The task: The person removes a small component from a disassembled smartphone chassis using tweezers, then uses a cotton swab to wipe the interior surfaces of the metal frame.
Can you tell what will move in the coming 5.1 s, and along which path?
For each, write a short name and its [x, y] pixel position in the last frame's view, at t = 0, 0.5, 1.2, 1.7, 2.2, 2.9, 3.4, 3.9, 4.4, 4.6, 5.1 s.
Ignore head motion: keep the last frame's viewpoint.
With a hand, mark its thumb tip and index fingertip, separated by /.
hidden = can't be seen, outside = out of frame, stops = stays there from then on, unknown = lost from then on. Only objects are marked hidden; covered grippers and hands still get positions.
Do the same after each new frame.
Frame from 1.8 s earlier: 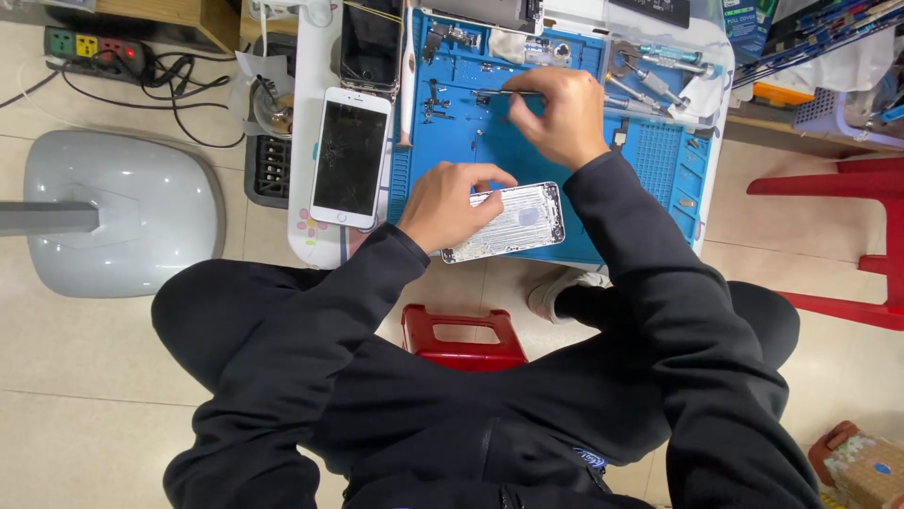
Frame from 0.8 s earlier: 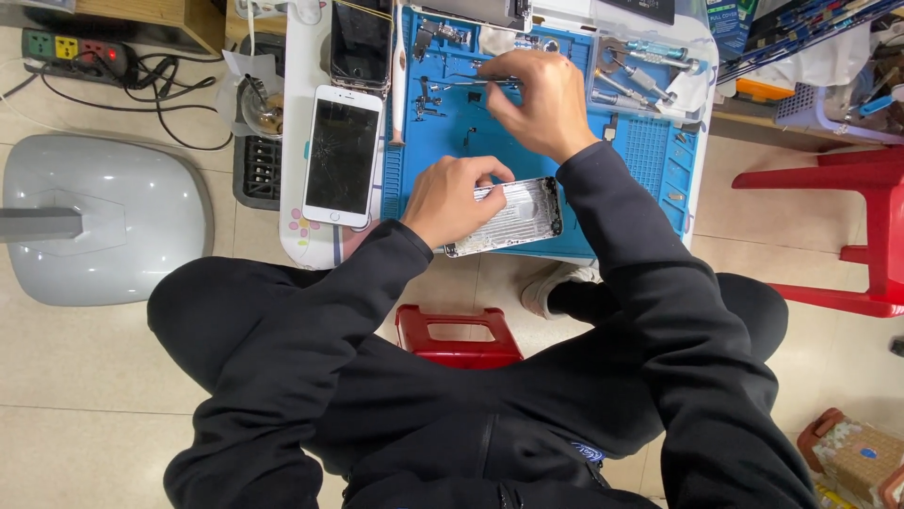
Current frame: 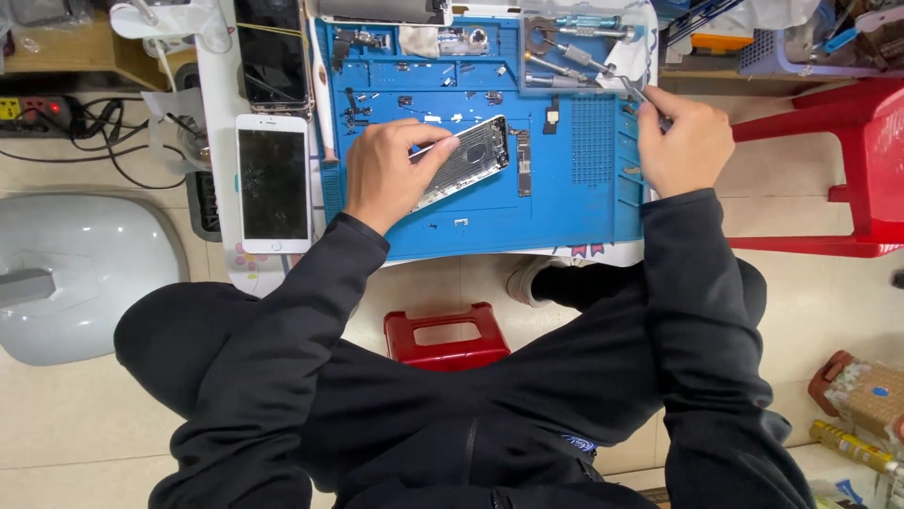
silver phone chassis: [452, 165] [467, 136] [451, 177] [322, 114] [283, 131] [334, 130] [374, 126] [345, 104] [344, 103] [344, 104] [329, 102]
metal tweezers: [643, 98] [617, 121] stops
white toothbrush: [321, 88] [321, 88] [321, 88] hidden hidden [667, 133] [594, 73] [472, 206] [486, 167] [470, 176] [451, 205]
left hand: [453, 140]/[451, 142] [434, 116]/[444, 138] [425, 147]/[440, 116] [224, 93]/[301, 33] [163, 107]/[274, 58] [239, 87]/[345, 36] [294, 82]/[381, 43] [263, 100]/[340, 24] [264, 98]/[347, 33] [265, 97]/[345, 35] [238, 95]/[324, 33]
right hand: [647, 102]/[647, 90] [615, 136]/[621, 112] [482, 134]/[484, 137] [330, 150]/[326, 89] [373, 159]/[388, 162] [563, 193]/[585, 138] [567, 132]/[560, 126] [478, 221]/[463, 208] [498, 178]/[486, 159] [483, 186]/[469, 170] [464, 215]/[447, 202]

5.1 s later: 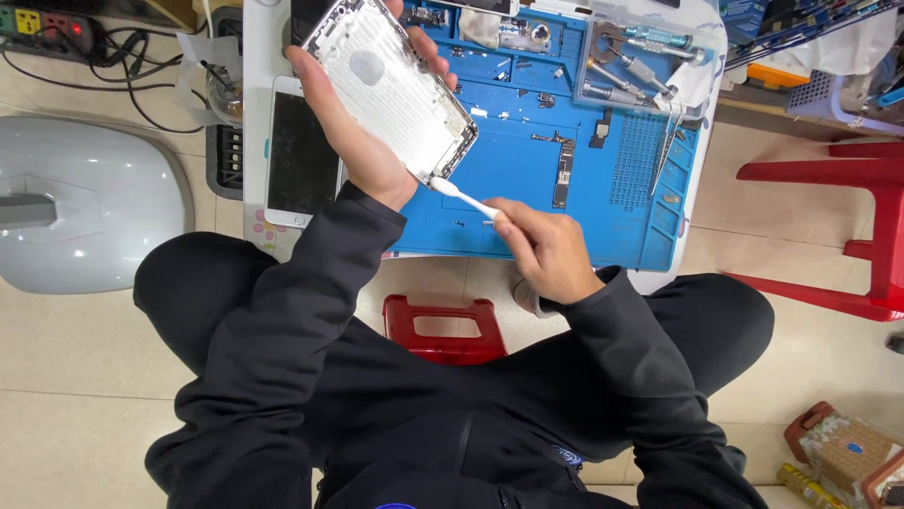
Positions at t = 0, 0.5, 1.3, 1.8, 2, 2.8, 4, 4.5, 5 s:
silver phone chassis: [390, 89] [409, 99] [403, 97] [446, 131] [451, 142] [484, 190] [486, 184] [474, 173] [487, 138]
white toothbrush: [489, 211] [501, 208] [521, 177] [521, 176] [525, 175] [566, 159] [587, 143] [598, 118] [603, 88]
left hand: [296, 68]/[397, 14] [334, 88]/[432, 28] [309, 57]/[417, 32] [374, 79]/[476, 75] [385, 78]/[486, 88] [458, 116]/[533, 155] [453, 106]/[531, 152] [439, 95]/[521, 130] [453, 53]/[538, 95]
right hand: [501, 223]/[483, 206] [509, 218]/[490, 207] [529, 189]/[516, 180] [524, 187]/[513, 186] [526, 188]/[514, 183] [567, 169]/[562, 149] [589, 147]/[581, 137] [606, 119]/[595, 116] [614, 94]/[602, 85]

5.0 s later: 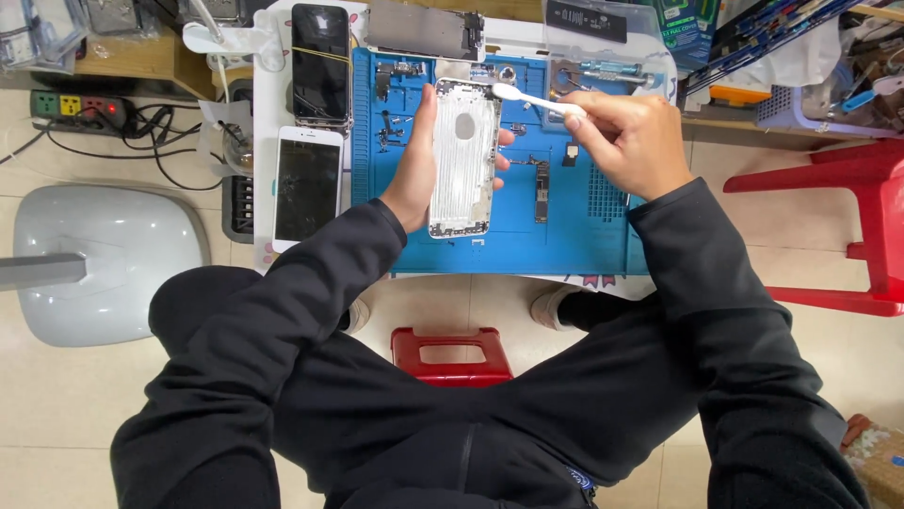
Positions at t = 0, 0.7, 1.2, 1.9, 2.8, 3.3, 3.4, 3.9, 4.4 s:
silver phone chassis: [463, 158] [465, 176] [479, 185] [468, 209] [458, 174] [476, 181] [470, 172] [469, 176] [462, 176]
white toothbrush: [558, 107] [539, 137] [557, 131] [509, 194] [535, 164] [564, 151] [545, 165] [555, 158] [537, 195]
left hand: [426, 88]/[505, 119] [425, 105]/[492, 115] [481, 143]/[501, 125] [434, 157]/[486, 153] [426, 136]/[478, 130] [457, 143]/[500, 143] [468, 144]/[491, 136] [464, 146]/[494, 147] [456, 144]/[485, 137]
right hand: [571, 113]/[562, 108] [546, 144]/[538, 135] [569, 141]/[551, 145] [503, 207]/[501, 220] [550, 163]/[536, 167] [574, 154]/[561, 153] [558, 164]/[544, 167] [567, 161]/[555, 160] [550, 192]/[538, 196]

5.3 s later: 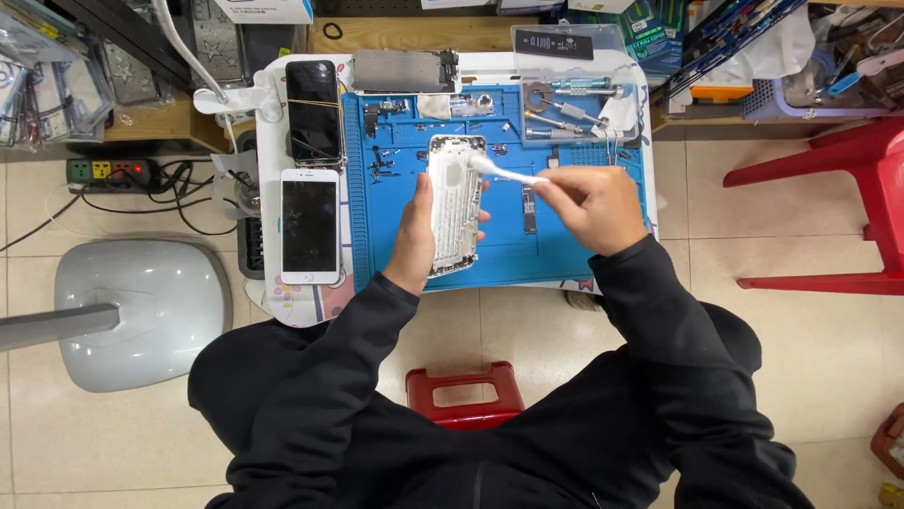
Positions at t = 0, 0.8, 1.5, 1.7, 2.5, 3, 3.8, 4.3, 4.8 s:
silver phone chassis: [453, 205] [449, 202] [444, 196] [455, 206] [457, 210] [470, 219] [462, 206] [450, 194] [431, 186]
white toothbrush: [528, 180] [533, 182] [516, 213] [517, 199] [515, 203] [535, 193] [543, 169] [522, 194] [505, 238]
left hand: [424, 173]/[475, 170] [439, 173]/[474, 177] [431, 171]/[451, 173] [442, 180]/[462, 198] [449, 179]/[473, 193] [463, 186]/[483, 202] [452, 176]/[465, 194] [430, 175]/[435, 185] [411, 168]/[417, 177]
right hand: [539, 179]/[529, 179] [544, 180]/[533, 182] [516, 207]/[513, 228] [522, 193]/[516, 220] [521, 196]/[515, 222] [540, 187]/[530, 218] [552, 173]/[541, 190] [532, 193]/[539, 209] [512, 234]/[519, 247]

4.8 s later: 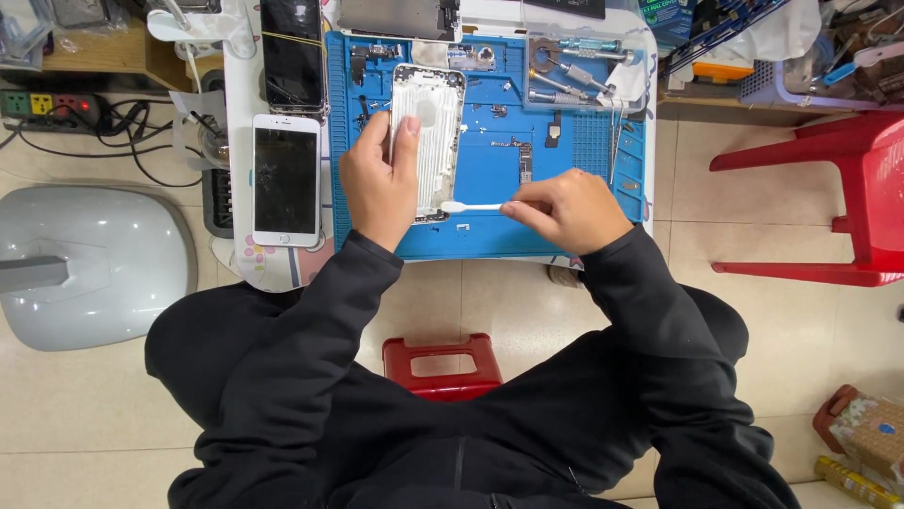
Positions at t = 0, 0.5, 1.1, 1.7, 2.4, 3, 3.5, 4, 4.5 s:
silver phone chassis: [425, 144] [428, 148] [444, 166] [456, 179] [455, 181] [450, 184] [448, 177] [466, 154] [463, 167]
white toothbrush: [500, 206] [511, 163] [524, 168] [536, 143] [528, 150] [527, 151] [540, 145] [510, 157] [534, 161]
left hand: [404, 121]/[410, 133] [409, 126]/[410, 128] [424, 142]/[427, 148] [442, 154]/[443, 162] [446, 160]/[439, 172] [443, 164]/[436, 182] [428, 154]/[435, 165] [443, 151]/[439, 139] [395, 197]/[472, 158]
right hand: [509, 203]/[515, 218] [525, 162]/[521, 174] [531, 166]/[526, 177] [544, 143]/[535, 159] [538, 151]/[525, 163] [537, 154]/[530, 164] [552, 140]/[542, 154] [507, 176]/[512, 180] [516, 157]/[509, 158]

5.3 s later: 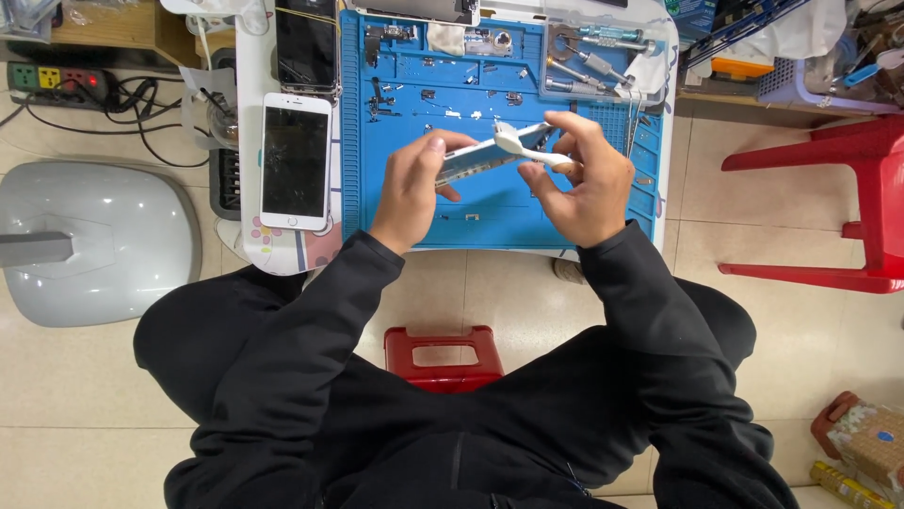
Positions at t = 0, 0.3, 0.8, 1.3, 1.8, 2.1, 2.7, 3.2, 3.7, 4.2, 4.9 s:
silver phone chassis: [484, 156] [478, 124] [474, 126] [474, 143] [472, 150] [464, 131] [475, 148] [472, 145] [457, 139] stops
white toothbrush: [547, 157] [495, 181] [494, 174] [497, 171] [487, 178] [512, 158] [514, 168] [540, 160] [560, 149] [563, 148] [522, 162]
left hand: [439, 142]/[479, 143] [408, 127]/[457, 119] [409, 117]/[453, 116] [432, 115]/[462, 136] [424, 109]/[454, 142] [403, 100]/[450, 118] [422, 106]/[459, 129] [417, 103]/[451, 132] [400, 100]/[434, 130] [386, 95]/[424, 124] [388, 106]/[417, 131]
right hand: [524, 157]/[548, 115] [504, 184]/[503, 181] [508, 173]/[503, 169] [510, 171]/[503, 159] [496, 172]/[498, 165] [520, 153]/[526, 153] [525, 158]/[531, 164] [555, 149]/[560, 158] [574, 142]/[581, 150] [576, 142]/[582, 146] [527, 162]/[538, 163]

